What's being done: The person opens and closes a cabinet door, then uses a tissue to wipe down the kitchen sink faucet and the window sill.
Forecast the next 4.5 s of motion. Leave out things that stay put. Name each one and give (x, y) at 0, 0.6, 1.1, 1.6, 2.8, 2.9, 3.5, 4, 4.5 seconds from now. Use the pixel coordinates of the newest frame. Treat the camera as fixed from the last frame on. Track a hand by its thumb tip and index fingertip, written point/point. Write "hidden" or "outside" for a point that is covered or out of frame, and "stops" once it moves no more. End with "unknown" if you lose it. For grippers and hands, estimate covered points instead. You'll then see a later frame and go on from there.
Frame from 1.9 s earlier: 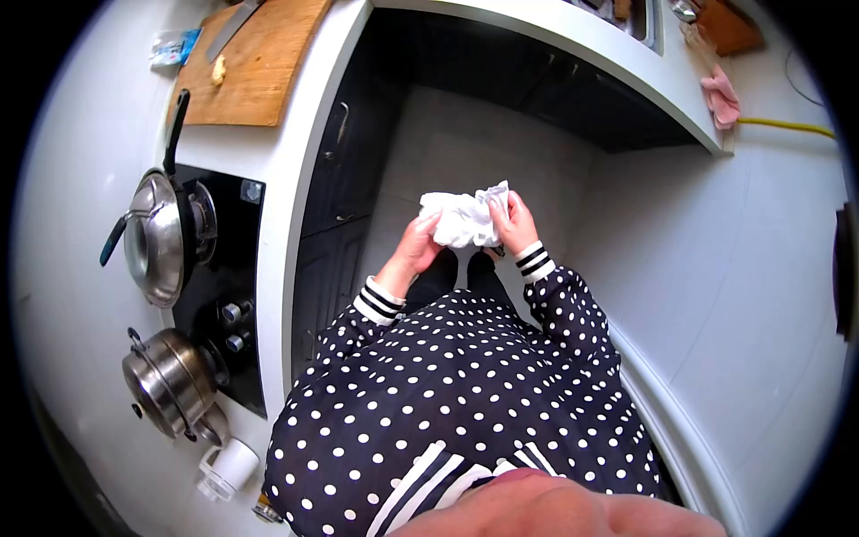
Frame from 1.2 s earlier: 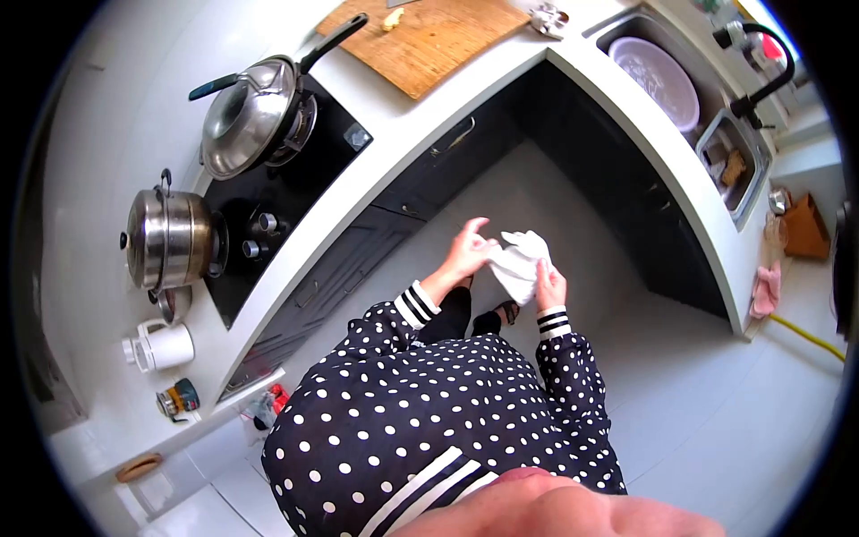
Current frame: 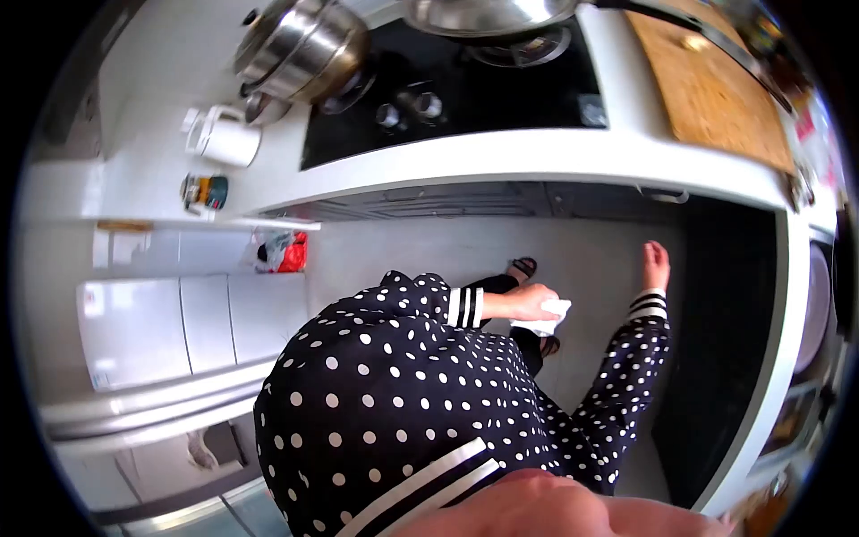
white tissue: (545, 317) (531, 302) (523, 309) (546, 291) (591, 305) (601, 315) (702, 375) (716, 387) (665, 359)
dark cabinet door with white inner face: (711, 416) (711, 416) (711, 416) (711, 416) (711, 416) (711, 416) (649, 450) (603, 461) (606, 460)
dark cabinet door with white inner face: (725, 315) (725, 315) (725, 315) (725, 315) (725, 315) (725, 315) (725, 315) (725, 317) (694, 282)
left hand: (557, 319)/(550, 311) (540, 301)/(532, 296) (529, 310)/(528, 301) (554, 292)/(550, 287) (598, 308)/(597, 303) (608, 318)/(607, 313) (704, 378)/(712, 370) (726, 392)/(726, 385) (676, 357)/(675, 354)
right hand: (647, 244)/(650, 241) (669, 195)/(661, 190) (662, 194)/(655, 192) (658, 205)/(656, 205) (692, 369)/(692, 377) (709, 399)/(707, 407) (650, 427)/(651, 427) (571, 455)/(575, 460) (575, 457)/(577, 465)

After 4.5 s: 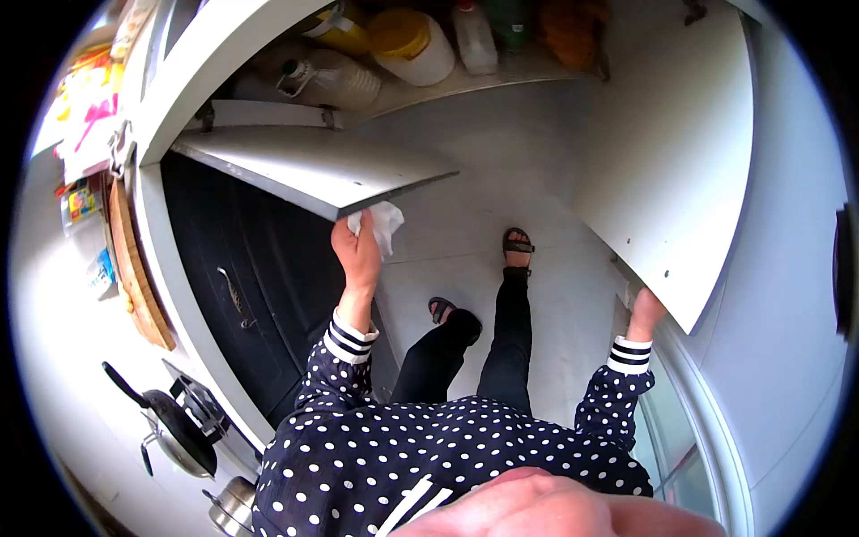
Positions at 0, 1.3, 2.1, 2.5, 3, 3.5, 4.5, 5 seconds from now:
white tissue: (380, 224) (394, 40) (423, 375) (390, 430) (408, 448) (460, 481) (489, 497) (482, 496)
dark cabinet door with white inner face: (667, 161) (555, 9) (570, 18) stops
dark cabinet door with white inner face: (322, 164) (333, 81) (356, 100) stops
left hand: (364, 208)/(369, 204) (397, 41)/(382, 34) (413, 359)/(418, 354) (370, 426)/(382, 416) (402, 464)/(399, 457) (372, 460)/(358, 457) (373, 461)/(363, 457) (371, 461)/(366, 458)
right hand: (653, 270)/(668, 260) (426, 42)/(448, 53) (402, 220)/(423, 197) (386, 424)/(390, 418) (398, 452)/(403, 430) (456, 485)/(458, 469) (487, 499)/(490, 484) (479, 499)/(482, 483)

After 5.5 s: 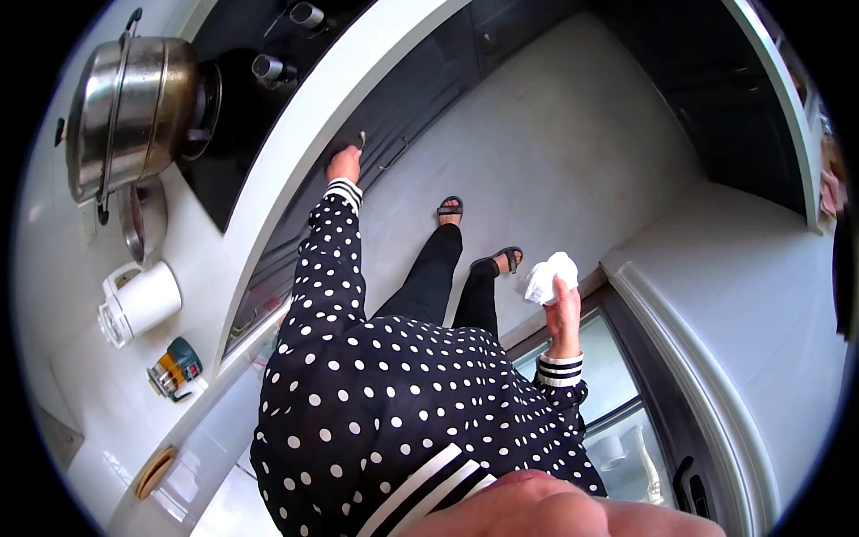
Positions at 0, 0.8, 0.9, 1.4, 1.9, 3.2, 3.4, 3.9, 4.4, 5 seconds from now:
white tissue: (549, 278) (611, 296) (629, 298) (702, 318) (716, 48) hidden (819, 180) (797, 178) (809, 212) (805, 123)
left hand: (359, 150)/(355, 153) (607, 297)/(600, 288) (622, 306)/(605, 292) (692, 340)/(706, 295) (736, 74)/(733, 58) unknown
right hand: (557, 276)/(555, 265) (625, 305)/(613, 299) (638, 311)/(631, 302) (722, 313)/(720, 291) (745, 172)/(779, 125) unknown

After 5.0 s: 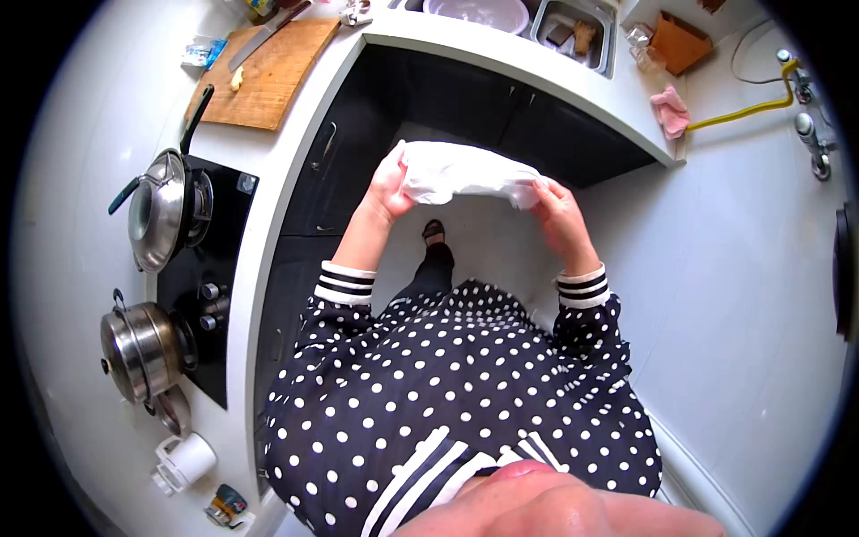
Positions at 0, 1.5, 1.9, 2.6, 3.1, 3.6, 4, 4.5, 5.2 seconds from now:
white tissue: (467, 173) (465, 64) (477, 75) (574, 32) outside outside outside outside outside
left hand: (408, 140)/(441, 142) (431, 71)/(432, 43) (442, 65)/(431, 62) (533, 27)/(531, 22) outside outside (474, 2)/outside outside outside
right hand: (537, 180)/(521, 181) (493, 65)/(481, 73) (505, 92)/(524, 68) (586, 29)/(578, 28) outside outside outside outside outside

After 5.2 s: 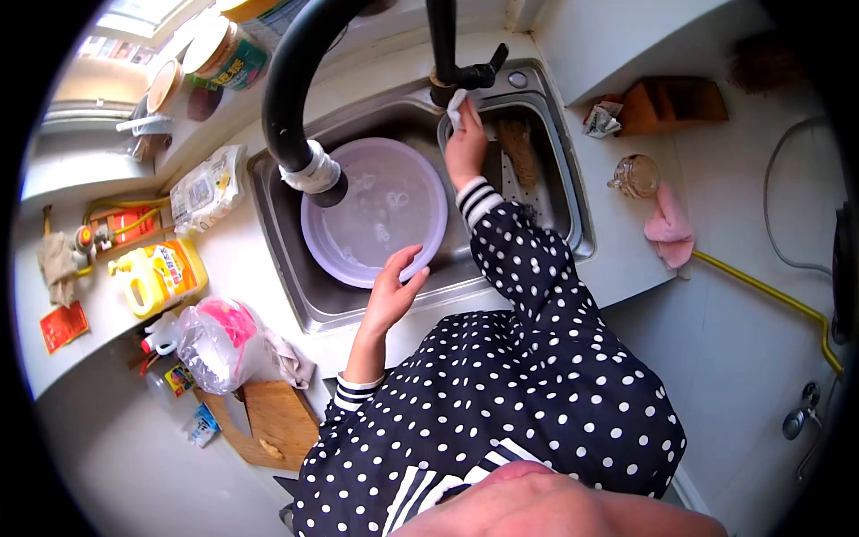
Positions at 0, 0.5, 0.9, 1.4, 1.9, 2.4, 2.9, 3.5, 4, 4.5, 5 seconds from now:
white tissue: (458, 106) (518, 63) (496, 64) (494, 65) (492, 55) (495, 54) (517, 62) (498, 99) (451, 126) (433, 65) (442, 103)
left hand: (427, 271)/(420, 248) (486, 86)/(494, 89) (480, 71)/(487, 69) (478, 70)/(483, 70) (483, 72)/(484, 70) (478, 72)/(480, 69) (479, 71)/(478, 71) (479, 72)/(478, 73) (434, 123)/(442, 115) (424, 64)/(430, 56) (451, 109)/(442, 106)
right hand: (463, 121)/(463, 96) (532, 59)/(515, 46) (488, 63)/(501, 63) (488, 61)/(500, 68) (483, 72)/(477, 57) (497, 72)/(490, 52) (531, 73)/(526, 61) (496, 104)/(490, 99) (456, 134)/(454, 119) (479, 105)/(473, 81) (462, 80)/(454, 67)

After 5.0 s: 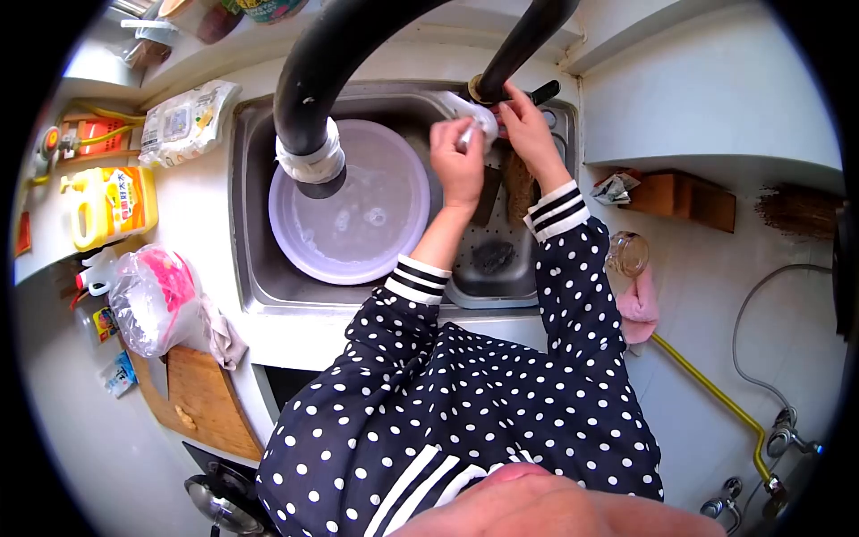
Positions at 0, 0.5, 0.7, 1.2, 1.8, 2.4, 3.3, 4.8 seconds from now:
white tissue: (472, 118) (472, 62) (467, 84) (502, 61) (469, 104) (495, 111) (458, 108) (461, 121)
left hand: (480, 128)/(471, 122) (485, 65)/(482, 62) (471, 93)/(464, 87) (481, 264)/(479, 222) (373, 337)/(371, 315) (374, 344)/(371, 324) (369, 325)/(369, 305) (464, 133)/(463, 115)
right hand: (502, 102)/(498, 85) (500, 98)/(496, 80) (497, 97)/(498, 78) (512, 70)/(508, 65) (481, 120)/(473, 102) (487, 108)/(498, 104) (463, 105)/(471, 104) (535, 258)/(523, 247)

